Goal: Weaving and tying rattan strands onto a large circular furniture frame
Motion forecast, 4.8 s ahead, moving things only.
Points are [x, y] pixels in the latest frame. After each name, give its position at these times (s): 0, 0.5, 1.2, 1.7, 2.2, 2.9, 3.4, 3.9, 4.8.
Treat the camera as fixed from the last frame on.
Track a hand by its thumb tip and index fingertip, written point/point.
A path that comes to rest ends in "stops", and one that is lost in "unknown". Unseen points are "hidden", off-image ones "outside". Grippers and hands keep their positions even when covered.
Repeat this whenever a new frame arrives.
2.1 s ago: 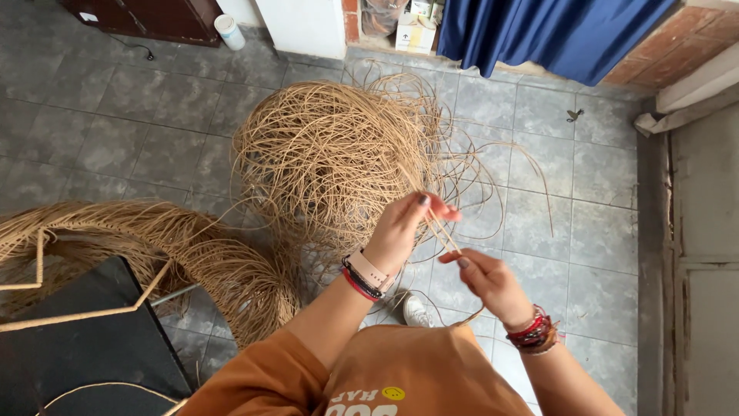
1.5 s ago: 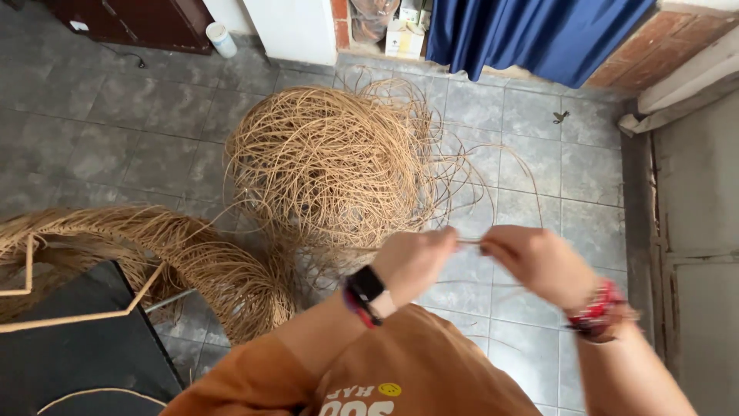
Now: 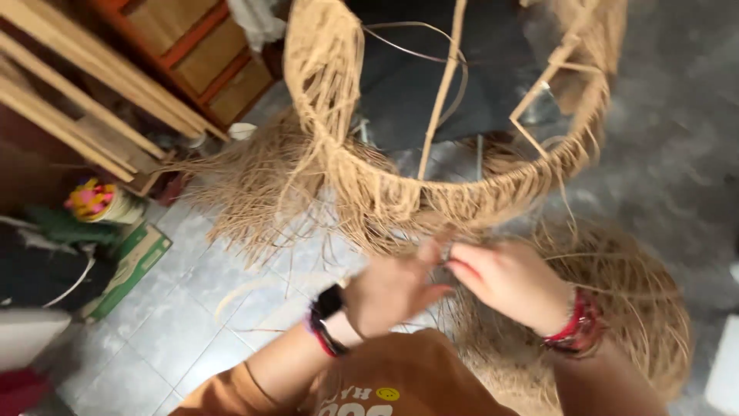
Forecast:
tan rattan strand: [445, 257] [371, 188] [342, 111] [365, 80] [373, 74] [375, 33] [397, 65] [414, 65] [399, 57]
left hand: [447, 271]/[433, 252] [362, 205]/[359, 187] [321, 127]/[318, 132] [337, 90]/[342, 89] [342, 77]/[347, 77] [391, 78]/[389, 39] [397, 90]/[398, 88] [406, 56]/[406, 57] [398, 76]/[391, 87]
right hand: [462, 270]/[453, 262] [383, 185]/[376, 181] [385, 96]/[383, 103] [418, 69]/[410, 77] [427, 73]/[420, 76] [412, 35]/[415, 37] [406, 53]/[413, 35] [413, 87]/[414, 83] [415, 72]/[408, 72]

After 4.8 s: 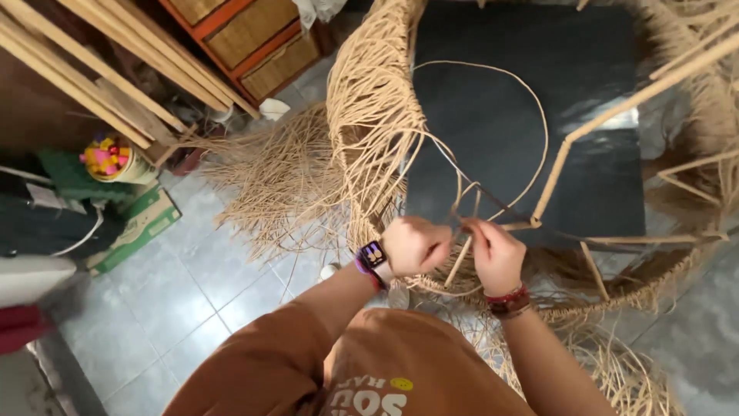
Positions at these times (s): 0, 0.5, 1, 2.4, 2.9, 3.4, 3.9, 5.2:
tan rattan strand: [458, 202] [455, 201] [451, 198] [450, 200] [446, 204] [441, 204] [437, 203] [468, 167]
left hand: [448, 240]/[436, 243] [445, 249]/[451, 247] [442, 278]/[435, 288] [439, 251]/[445, 257] [426, 273]/[420, 275] [400, 268]/[396, 273] [413, 252]/[419, 260] [480, 122]/[480, 120]
right hand: [475, 225]/[464, 221] [459, 224]/[454, 216] [450, 224]/[443, 212] [449, 227]/[440, 217] [451, 226]/[442, 216] [444, 223]/[435, 213] [438, 216]/[431, 207] [457, 220]/[444, 227]

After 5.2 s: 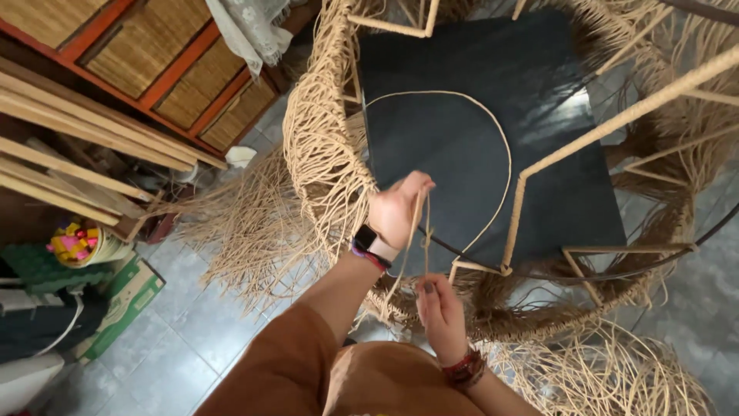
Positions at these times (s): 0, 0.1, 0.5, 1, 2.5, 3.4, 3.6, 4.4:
tan rattan strand: [427, 229] [428, 226] [420, 224] [409, 257] hidden hidden hidden hidden
left hand: [428, 185]/[429, 180] [430, 182]/[431, 177] [418, 160]/[419, 161] [394, 270]/[393, 284] outside outside outside outside
right hand: [428, 283]/[417, 292] [428, 288]/[416, 297] [426, 296]/[416, 305] [406, 312]/[402, 313] outside/[501, 401] outside outside outside

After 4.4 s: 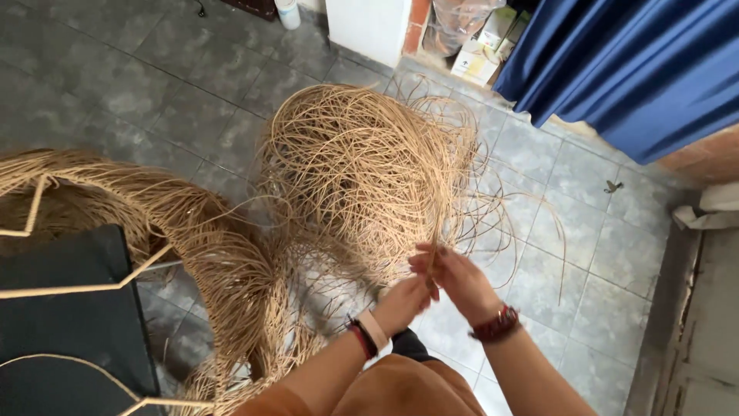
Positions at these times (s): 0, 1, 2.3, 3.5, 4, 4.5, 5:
tan rattan strand: [435, 248] [454, 232] [457, 297] [479, 275] [457, 253] [459, 252] [448, 247]
left hand: [430, 276]/[430, 297] [429, 179]/[435, 176] [434, 245]/[443, 261] [456, 298]/[449, 314] [457, 228]/[451, 260] [458, 201]/[477, 208] [449, 195]/[474, 199]
right hand: [436, 262]/[423, 247] [472, 255]/[460, 274] [484, 296]/[457, 293] [486, 267]/[460, 256] [492, 279]/[462, 269] [457, 294]/[439, 312] [445, 303]/[422, 315]

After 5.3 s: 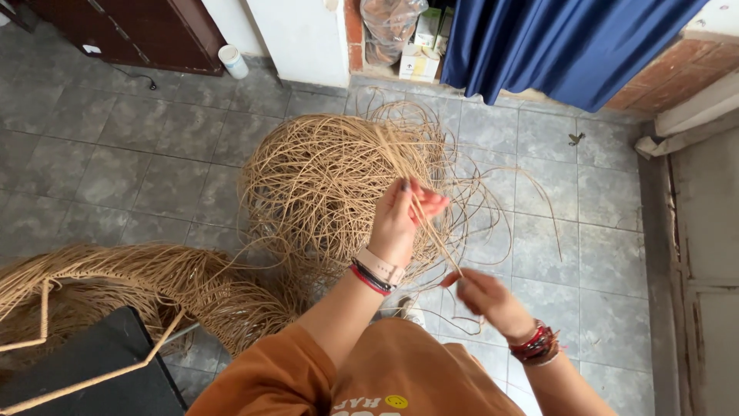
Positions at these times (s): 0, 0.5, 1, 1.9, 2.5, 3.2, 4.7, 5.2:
tan rattan strand: [436, 239] [485, 287] [483, 281] [442, 415] outside outside outside outside
left hand: [412, 186]/[424, 194] [475, 291]/[490, 257] [454, 298]/[454, 233] outside outside outside outside outside
right hand: [462, 279]/[446, 290] [494, 287]/[489, 290] [526, 289]/[536, 299] [462, 346]/[447, 338] outside outside outside outside

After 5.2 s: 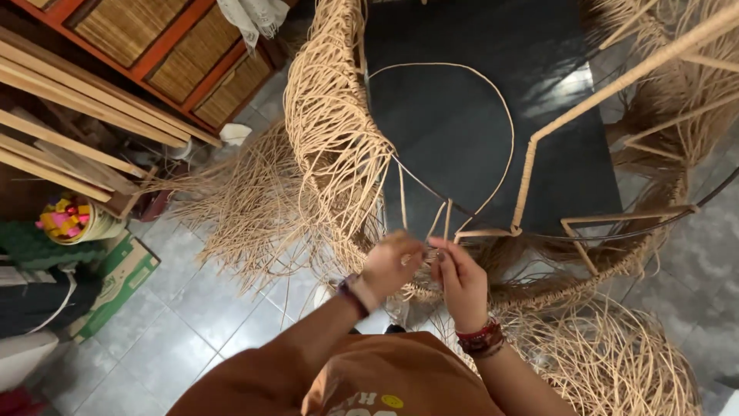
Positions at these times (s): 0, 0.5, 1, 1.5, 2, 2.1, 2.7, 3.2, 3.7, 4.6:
tan rattan strand: [439, 217] [453, 230] [446, 234] [452, 226] [439, 223] [439, 225] [434, 236] [432, 234] [430, 221] [426, 222]
left hand: [425, 261]/[423, 257] [447, 215]/[442, 204] [436, 238]/[448, 231] [444, 217]/[435, 225] [438, 264]/[433, 266] [434, 275]/[430, 280] [446, 316]/[454, 315] [443, 288]/[454, 293] [449, 272]/[450, 277] [402, 302]/[405, 305]
right hand: [446, 258]/[437, 238] [456, 246]/[457, 235] [447, 256]/[449, 262] [459, 245]/[449, 236] [450, 252]/[440, 247] [446, 255]/[440, 250] [440, 246]/[431, 242] [438, 245]/[426, 244] stops

